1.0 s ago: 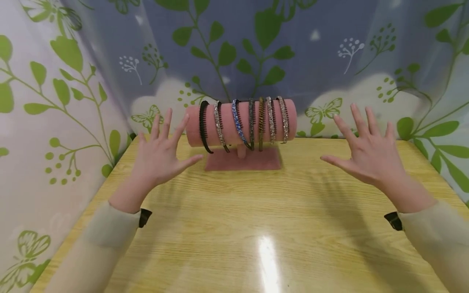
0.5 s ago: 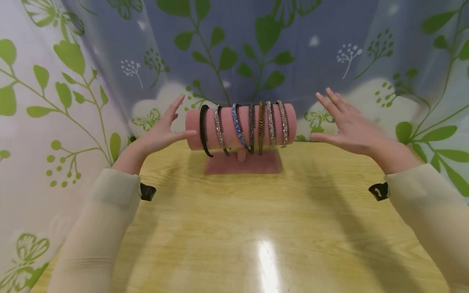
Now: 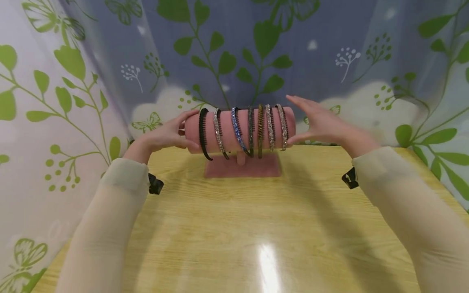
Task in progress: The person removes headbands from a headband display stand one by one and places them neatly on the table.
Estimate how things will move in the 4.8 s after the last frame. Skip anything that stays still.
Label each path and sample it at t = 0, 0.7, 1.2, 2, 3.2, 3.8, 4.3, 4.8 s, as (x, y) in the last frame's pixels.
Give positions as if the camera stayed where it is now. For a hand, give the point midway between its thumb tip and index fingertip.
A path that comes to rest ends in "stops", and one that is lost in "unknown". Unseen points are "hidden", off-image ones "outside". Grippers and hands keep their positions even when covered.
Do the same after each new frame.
silver rhinestone headband: (283, 125) (283, 125) (283, 126) (299, 124) (333, 132) (333, 156) (319, 160) (309, 174)
right hand: (285, 120) (277, 126) (276, 128) (288, 123) (321, 136) (326, 151) (315, 157) (306, 172)

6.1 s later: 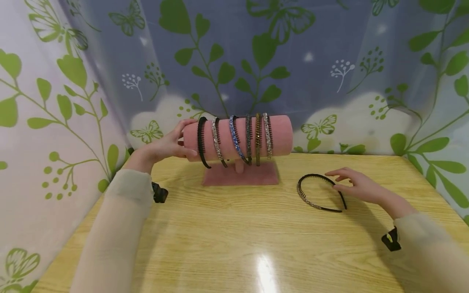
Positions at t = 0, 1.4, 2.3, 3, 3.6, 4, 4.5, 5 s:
silver rhinestone headband: (309, 186) (308, 181) (302, 166) stops
silver rhinestone headband: (267, 135) (267, 135) (267, 135) (267, 135) (267, 135) (268, 136) (268, 135) (278, 132)
right hand: (324, 179) (324, 193) (311, 179) (307, 146) (268, 126) (263, 129) (264, 132) (271, 131)

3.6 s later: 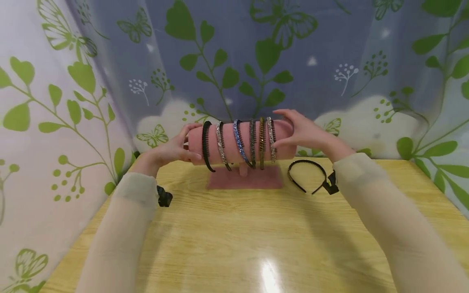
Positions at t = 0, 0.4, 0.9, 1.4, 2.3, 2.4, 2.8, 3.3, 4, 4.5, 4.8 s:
silver rhinestone headband: (272, 139) (272, 140) (272, 138) (282, 136) (289, 134) (290, 134) (294, 135) (313, 142) (355, 156) (367, 168) (361, 172)
right hand: (272, 129) (266, 132) (267, 135) (275, 135) (284, 129) (285, 129) (288, 131) (306, 140) (343, 155) (359, 159) (353, 164)

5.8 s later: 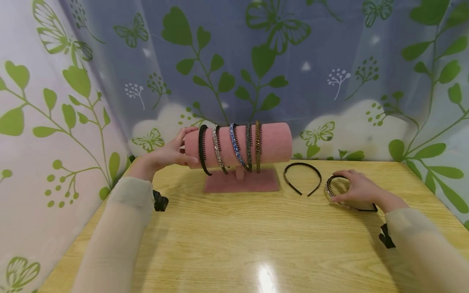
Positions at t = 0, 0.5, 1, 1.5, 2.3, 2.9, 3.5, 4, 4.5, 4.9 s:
silver rhinestone headband: (331, 187) (332, 191) (342, 190) (343, 190) (345, 179) (340, 174) (348, 170) stops
right hand: (326, 184) (326, 185) (355, 189) (367, 200) (359, 199) (351, 192) (312, 150) (263, 133) (255, 137) (255, 138)

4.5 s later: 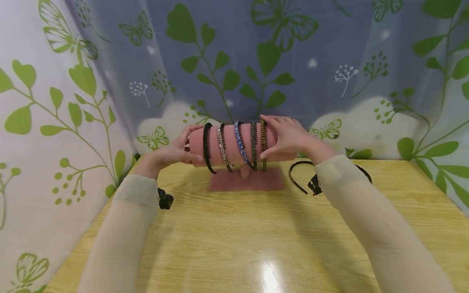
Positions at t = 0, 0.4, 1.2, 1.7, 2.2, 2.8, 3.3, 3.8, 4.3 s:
gold rhinestone headband: (264, 142) (263, 140) (270, 139) (270, 139) (269, 139) (284, 136) (300, 137) (319, 141) (345, 154)
right hand: (260, 136) (260, 136) (262, 136) (264, 138) (263, 138) (276, 135) (289, 137) (309, 141) (335, 154)

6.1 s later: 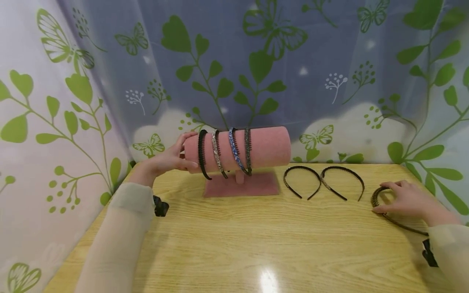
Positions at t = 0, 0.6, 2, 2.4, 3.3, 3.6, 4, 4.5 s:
gold rhinestone headband: (378, 199) (381, 201) (385, 185) (378, 178) stops
right hand: (370, 194) (372, 194) (367, 193) (364, 186) (357, 167) (344, 146) (296, 134) (253, 133)

